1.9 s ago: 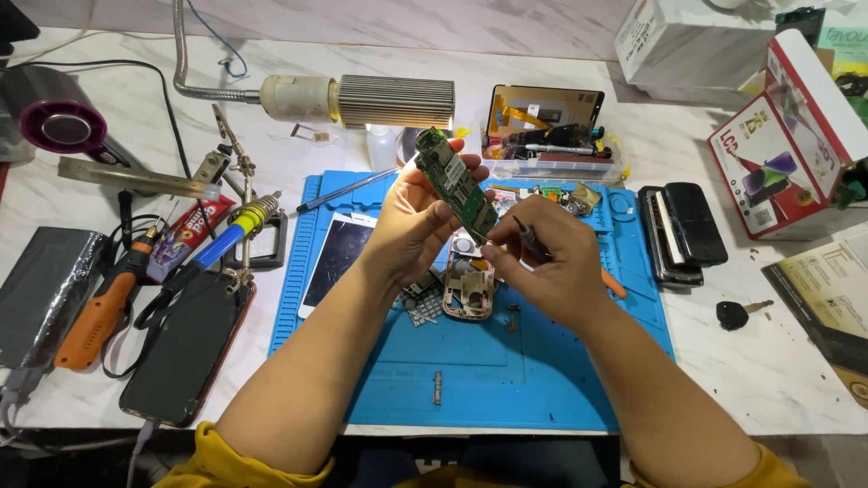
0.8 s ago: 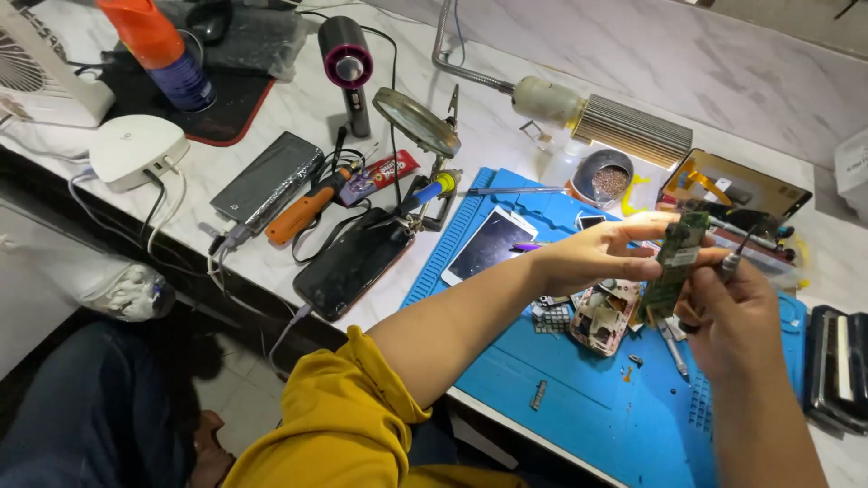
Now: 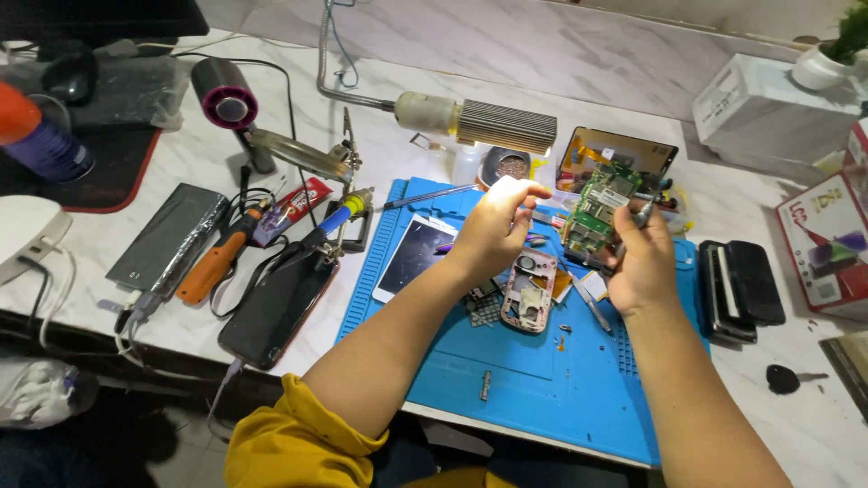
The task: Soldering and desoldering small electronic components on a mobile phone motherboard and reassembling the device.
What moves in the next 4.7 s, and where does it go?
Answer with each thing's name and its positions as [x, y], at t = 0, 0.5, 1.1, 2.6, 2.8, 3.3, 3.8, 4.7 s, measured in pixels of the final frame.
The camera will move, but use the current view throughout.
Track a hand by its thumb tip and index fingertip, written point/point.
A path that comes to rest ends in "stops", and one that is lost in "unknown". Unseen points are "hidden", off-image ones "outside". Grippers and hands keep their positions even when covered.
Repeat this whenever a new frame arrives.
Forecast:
green phone motherboard: [598, 214] [578, 218] [576, 216] [589, 212] [592, 217] [550, 238] [526, 314] [529, 321]
small silver screwdriver: [643, 217] [626, 223] [624, 221] [633, 212] [636, 217] [598, 233] [562, 279] [569, 284]
blue and yellow soldering iron: [335, 220] [335, 220] [335, 220] [318, 226] [324, 224] [312, 294] [350, 292] [350, 300]
left hand: [528, 212]/[547, 197] [544, 219]/[544, 215] [545, 222]/[545, 218] [341, 234]/[324, 211] [337, 223]/[332, 217] [279, 295]/[295, 287] [311, 288]/[326, 276] [304, 303]/[322, 285]
right hand: [621, 207]/[627, 212] [598, 215]/[600, 222] [598, 217]/[596, 221] [613, 206]/[617, 213] [612, 210]/[619, 217] [567, 234]/[570, 229] [537, 301]/[530, 292] [541, 306]/[535, 300]

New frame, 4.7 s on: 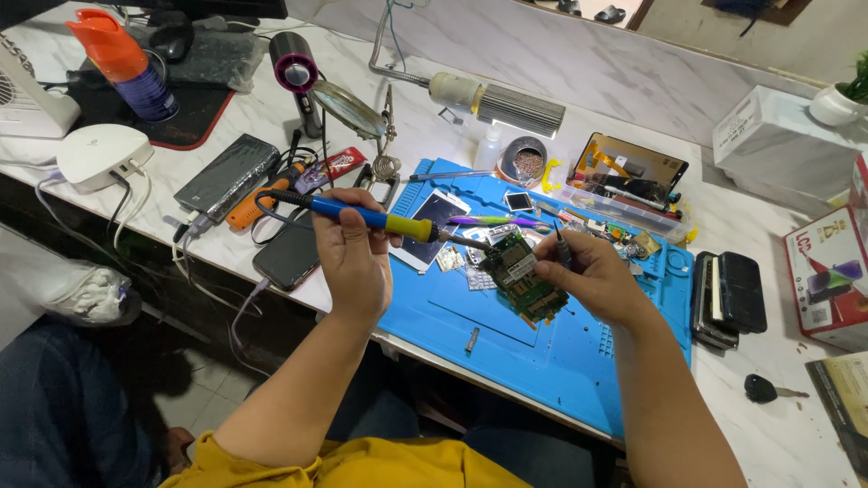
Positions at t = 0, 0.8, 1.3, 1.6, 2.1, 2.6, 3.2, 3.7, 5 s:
green phone motherboard: [523, 278] [522, 275] [502, 293] [470, 284] [473, 288] [486, 284] [480, 283] [476, 283] [472, 268]
small silver screwdriver: [563, 249] [561, 251] [541, 270] [509, 262] [519, 269] [526, 265] [518, 265] [514, 265] [509, 250]
blue and yellow soldering iron: [374, 220] [376, 232] [364, 236] [314, 232] [336, 255] [368, 253] [376, 262] [363, 251] [360, 248]
left hand: [339, 209]/[354, 203] [347, 233]/[357, 224] [326, 241]/[339, 232] [266, 238]/[287, 241] [286, 257]/[306, 255] [332, 257]/[347, 253] [341, 268]/[356, 255] [337, 249]/[346, 246] [330, 238]/[346, 239]
right hand: [536, 266]/[531, 261] [556, 251]/[553, 247] [542, 259]/[538, 250] [516, 253]/[518, 244] [524, 260]/[530, 248] [532, 260]/[531, 252] [525, 262]/[524, 255] stops

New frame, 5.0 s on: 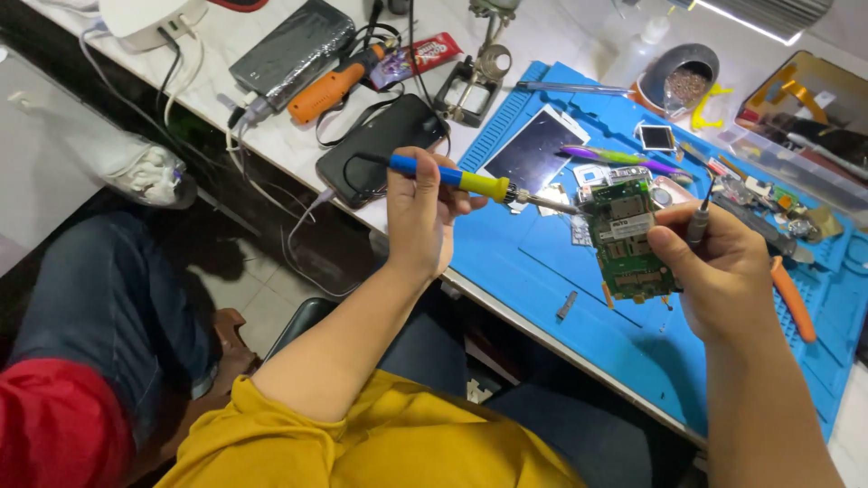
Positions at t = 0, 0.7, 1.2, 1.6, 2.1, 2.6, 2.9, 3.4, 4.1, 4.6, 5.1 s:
green phone motherboard: [629, 239] [648, 241] [785, 199] [712, 222] [730, 227] [742, 215] stops
small silver screwdriver: [698, 224] [722, 225] [867, 202] [765, 212] [783, 217] [780, 227] stops
blue and yellow soldering iron: [449, 176] [473, 173] [827, 74] [711, 100] [708, 113] [694, 117] [690, 127] [696, 109] [717, 69] [589, 16] [477, 42]
left hand: [423, 159]/[437, 162] [442, 160]/[451, 160] outside/[786, 47] [720, 51]/[710, 99] [741, 76]/[724, 118] [742, 78]/[722, 114] [729, 132]/[710, 148] [749, 64]/[717, 126] [733, 20]/[706, 86] [485, 27]/[495, 23] [434, 36]/[418, 47]
right hand: [658, 232]/[657, 224] [684, 234]/[682, 223] [830, 190]/[837, 195] [753, 210]/[747, 202] [785, 219]/[788, 206] [702, 219]/[709, 217] [678, 213]/[684, 201] [668, 231]/[670, 211] [668, 219]/[665, 214] [679, 225]/[676, 218] [676, 228]/[672, 218]

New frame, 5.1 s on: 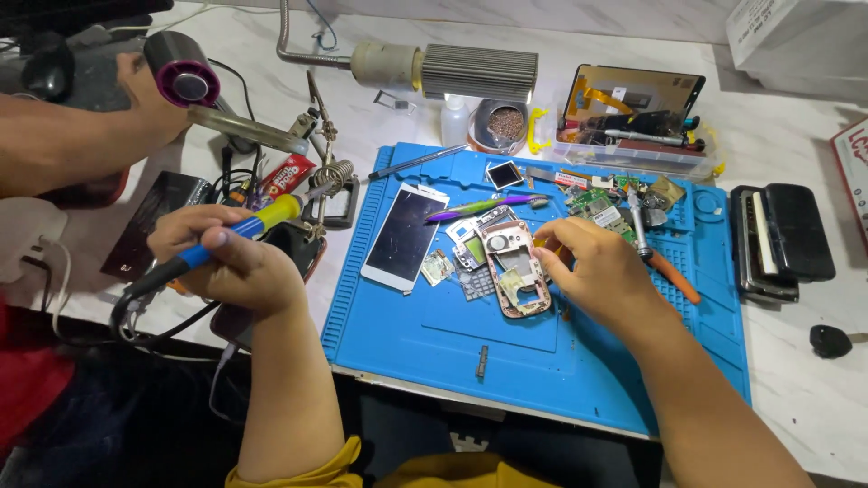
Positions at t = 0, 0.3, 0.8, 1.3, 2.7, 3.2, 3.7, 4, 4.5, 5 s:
blue and yellow soldering iron: [241, 230] [264, 233] [260, 213] [304, 227] [276, 235] stops
pink phone housing frame: [515, 268] [513, 269] [515, 270] [515, 269] [517, 270] [517, 270] [515, 274] [528, 236] [552, 193] [518, 164]
left hand: [205, 238]/[217, 229] [293, 212]/[276, 210] [266, 187]/[257, 200] [348, 178]/[312, 160] [330, 230]/[285, 197] [375, 297]/[345, 246] [550, 174]/[563, 156] [512, 164]/[522, 152] [542, 188]/[546, 174] [516, 156]/[512, 138]
right hand: [540, 254]/[535, 246] [538, 254]/[532, 242] [539, 255]/[533, 243] [539, 256]/[532, 241] [543, 260]/[535, 244] [551, 253]/[546, 244] [537, 267]/[536, 249] [548, 236]/[553, 229] [555, 207]/[565, 206] [539, 241]/[537, 231]

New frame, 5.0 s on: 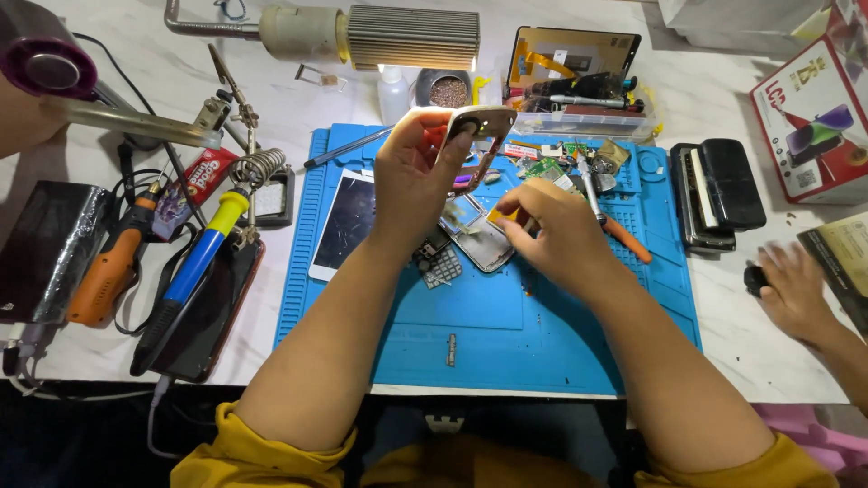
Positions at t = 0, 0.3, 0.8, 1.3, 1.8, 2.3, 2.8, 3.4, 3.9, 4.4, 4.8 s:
pink phone housing frame: [477, 142] [436, 128] [428, 138] [424, 139] [467, 187] [475, 200] [490, 201] [488, 238] [488, 238] [482, 225] [497, 204]
red phone front cover with keypad: [476, 235] [471, 229] [495, 212] [530, 171] [504, 171] [502, 175] [554, 135] [537, 152] [544, 157] [565, 140] [536, 162]
left hand: [474, 134]/[467, 114] [425, 122]/[422, 105] [387, 110]/[387, 106] [390, 106]/[384, 106] [436, 124]/[457, 116] [431, 132]/[474, 108] [488, 147]/[487, 129] [520, 178]/[518, 155] [528, 178]/[530, 156] [475, 204]/[470, 177] [463, 158]/[472, 148]
right hand: [502, 221]/[500, 211] [477, 270]/[486, 241] [508, 227]/[503, 204] [555, 180]/[553, 171] [529, 193]/[531, 171] [523, 203]/[524, 177] [571, 166]/[581, 152] [570, 167]/[565, 164] [578, 167]/[567, 172] [593, 154]/[583, 161] [560, 169]/[553, 174]

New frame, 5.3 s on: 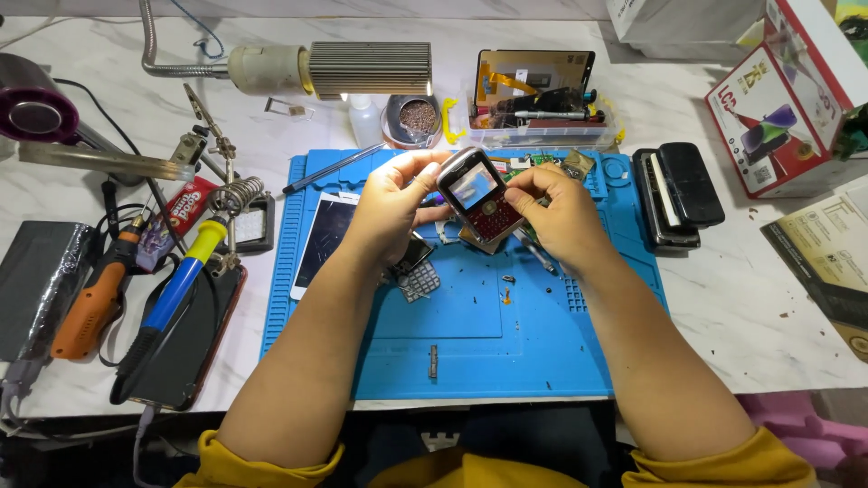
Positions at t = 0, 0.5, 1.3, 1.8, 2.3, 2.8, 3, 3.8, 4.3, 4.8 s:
pink phone housing frame: [471, 217] [478, 211] [462, 181] [467, 179] [464, 180] [445, 184] [440, 184] [455, 182] [474, 187] [461, 173]
red phone front cover with keypad: [481, 195] [481, 201] [463, 175] [466, 177] [463, 177] [448, 181] [442, 181] [464, 180] [484, 184] [470, 171]
left hand: [440, 163]/[453, 153] [451, 168]/[462, 155] [414, 152]/[425, 133] [413, 152]/[420, 133] [421, 160]/[431, 130] [421, 162]/[423, 133] [419, 163]/[412, 113] [469, 193]/[443, 125] [486, 216]/[455, 122] [485, 215]/[445, 117]
right hand: [505, 188]/[505, 191] [502, 193]/[501, 197] [484, 204]/[488, 190] [497, 204]/[499, 188] [493, 207]/[491, 185] [485, 213]/[474, 174] [479, 216]/[469, 176] [474, 226]/[481, 163] [481, 229]/[491, 158] [488, 218]/[488, 163]

